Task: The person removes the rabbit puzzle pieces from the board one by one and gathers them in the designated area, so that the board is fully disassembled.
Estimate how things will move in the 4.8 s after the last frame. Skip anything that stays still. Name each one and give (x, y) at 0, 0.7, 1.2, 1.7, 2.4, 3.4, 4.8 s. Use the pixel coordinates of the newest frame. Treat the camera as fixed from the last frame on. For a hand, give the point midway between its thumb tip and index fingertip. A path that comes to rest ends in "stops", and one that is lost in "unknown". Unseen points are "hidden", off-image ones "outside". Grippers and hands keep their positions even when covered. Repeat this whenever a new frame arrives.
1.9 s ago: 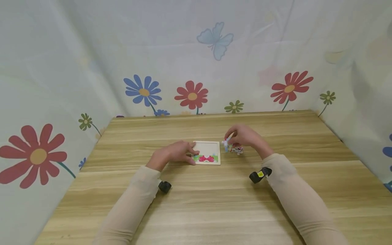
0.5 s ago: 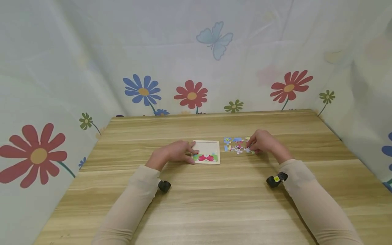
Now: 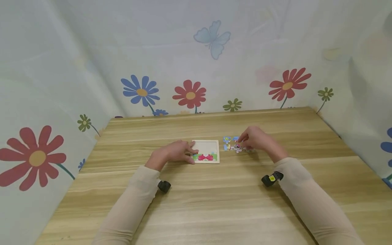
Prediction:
green corner puzzle piece: (195, 157) (195, 157) (195, 157) (195, 157) (195, 157) (195, 155) (229, 155)
right hand: (235, 144) (197, 154) (196, 154) (194, 156) (193, 154) (193, 149) (225, 154)

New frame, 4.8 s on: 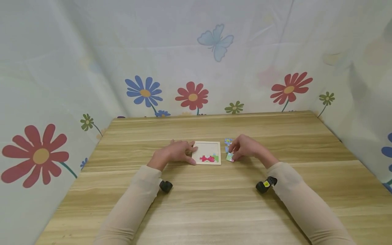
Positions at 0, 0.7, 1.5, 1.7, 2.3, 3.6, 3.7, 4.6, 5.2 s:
red puzzle piece: (205, 159) (205, 159) (205, 159) (205, 159) (205, 159) (204, 158) (204, 159) (203, 159) (225, 148)
right hand: (227, 155) (225, 156) (206, 151) (203, 153) (202, 155) (202, 157) (202, 157) (200, 156) (221, 146)

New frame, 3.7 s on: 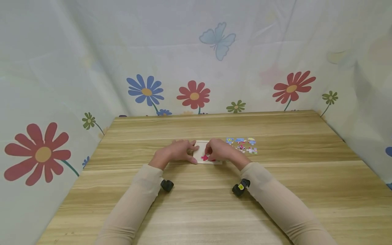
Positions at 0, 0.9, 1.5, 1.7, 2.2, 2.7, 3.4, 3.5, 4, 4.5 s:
red puzzle piece: (206, 158) (204, 158) (227, 147) (235, 148) (239, 156) (240, 157) (239, 158) (239, 159) hidden hidden
right hand: (203, 157) (201, 155) (222, 145) (231, 146) (235, 155) (236, 157) (235, 157) (236, 157) (220, 155) (210, 154)

